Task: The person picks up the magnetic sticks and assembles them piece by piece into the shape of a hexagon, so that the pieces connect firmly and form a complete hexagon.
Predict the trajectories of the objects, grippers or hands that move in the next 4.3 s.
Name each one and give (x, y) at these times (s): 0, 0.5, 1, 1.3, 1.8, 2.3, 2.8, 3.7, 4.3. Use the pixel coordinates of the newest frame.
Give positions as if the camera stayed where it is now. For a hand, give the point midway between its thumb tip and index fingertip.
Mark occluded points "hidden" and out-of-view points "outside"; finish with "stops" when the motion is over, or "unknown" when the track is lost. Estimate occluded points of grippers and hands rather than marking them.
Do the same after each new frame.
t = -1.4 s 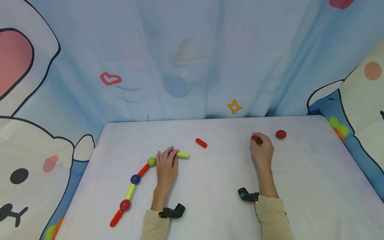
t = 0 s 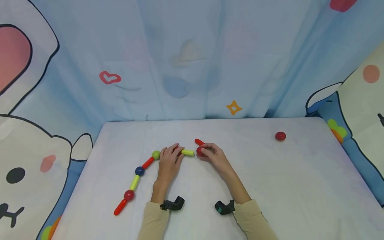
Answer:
chain of magnetic sticks and balls: (156, 155) (156, 155) (156, 155) (156, 155) (155, 155) (151, 155) (150, 156) (149, 156) (147, 157)
red magnetic ball: (201, 151) (199, 153) (198, 153) (198, 153) (197, 154) (193, 154) (192, 155) (191, 153) (189, 152)
red magnetic stick: (200, 142) (200, 142) (200, 142) (200, 142) (200, 142) (200, 142) (200, 142) (204, 151) (204, 151)

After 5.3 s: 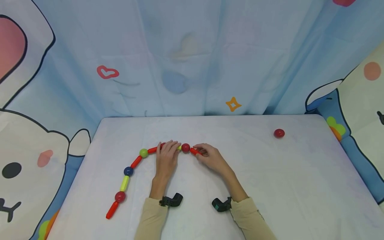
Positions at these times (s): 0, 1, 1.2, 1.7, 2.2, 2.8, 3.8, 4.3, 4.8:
red magnetic ball: (279, 133) (279, 133) (279, 133) (279, 133) (279, 133) (279, 133) (275, 136) (263, 132) (252, 129)
right hand: (205, 150) (204, 151) (205, 151) (210, 147) (226, 139) (252, 128) (280, 133) (270, 129) (259, 127)

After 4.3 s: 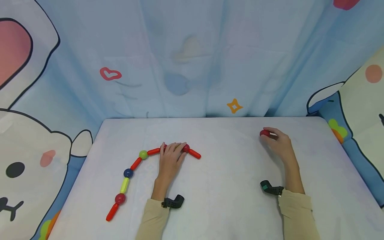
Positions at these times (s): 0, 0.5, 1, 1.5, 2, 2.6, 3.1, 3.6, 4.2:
chain of magnetic sticks and balls: (143, 155) (143, 155) (143, 155) (143, 155) (143, 155) (143, 155) (143, 155) (149, 153) (154, 153)
red magnetic ball: (186, 148) (186, 148) (186, 148) (186, 148) (185, 148) (185, 147) (185, 147) (191, 149) (196, 153)
red magnetic stick: (195, 154) (195, 153) (195, 154) (195, 154) (194, 153) (195, 153) (195, 152) (199, 157) (204, 161)
red magnetic ball: (265, 134) (253, 131) (239, 133) (229, 138) (216, 146) (207, 157) (204, 158) (208, 162) (212, 165)
right hand: (272, 130) (261, 128) (246, 132) (237, 137) (226, 146) (215, 157) (212, 157) (214, 162) (214, 164)

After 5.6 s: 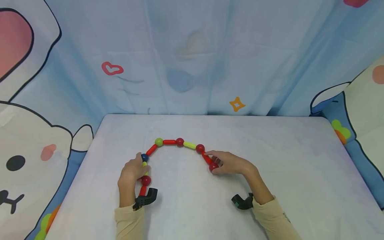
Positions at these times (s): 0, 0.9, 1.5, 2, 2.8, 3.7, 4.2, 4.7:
chain of magnetic sticks and balls: (159, 142) (164, 138) (171, 136) stops
red magnetic ball: (200, 149) (204, 148) (213, 142) (213, 142) (213, 143) (211, 143) (211, 144) (211, 147)
red magnetic stick: (207, 159) (207, 158) (211, 153) (211, 151) (210, 152) (208, 151) (208, 152) (206, 154)
red magnetic ball: (214, 167) (211, 168) (211, 162) (209, 162) (208, 163) (204, 163) (202, 163) (200, 164)
left hand: (157, 161) (167, 154) (176, 154) (179, 168) (189, 183) (198, 169) stops
right hand: (219, 162) (216, 165) (217, 158) (217, 160) (217, 164) (214, 163) (212, 163) (209, 164)

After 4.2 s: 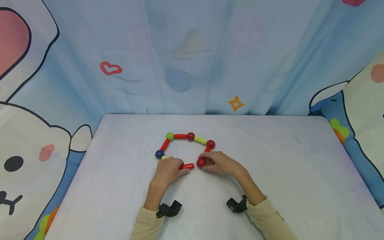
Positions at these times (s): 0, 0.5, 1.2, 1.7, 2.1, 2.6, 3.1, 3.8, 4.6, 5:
chain of magnetic sticks and balls: (170, 137) (170, 136) (172, 137) (180, 141) (182, 142) (182, 141) (183, 140) stops
red magnetic ball: (211, 144) (210, 147) (211, 149) hidden hidden hidden (219, 155) stops
red magnetic stick: (207, 151) (206, 153) (205, 158) (210, 170) (211, 169) (214, 166) stops
red magnetic ball: (202, 163) (199, 164) (199, 167) (203, 177) (204, 177) (207, 176) stops
left hand: (197, 168) (197, 167) (181, 150) (187, 156) (189, 157) (190, 155) (192, 154) (193, 152) (192, 151) (188, 149)
right hand: (212, 163) (209, 164) (216, 151) (213, 156) (214, 153) (221, 149) (220, 153) (219, 149) (220, 149) (223, 149)

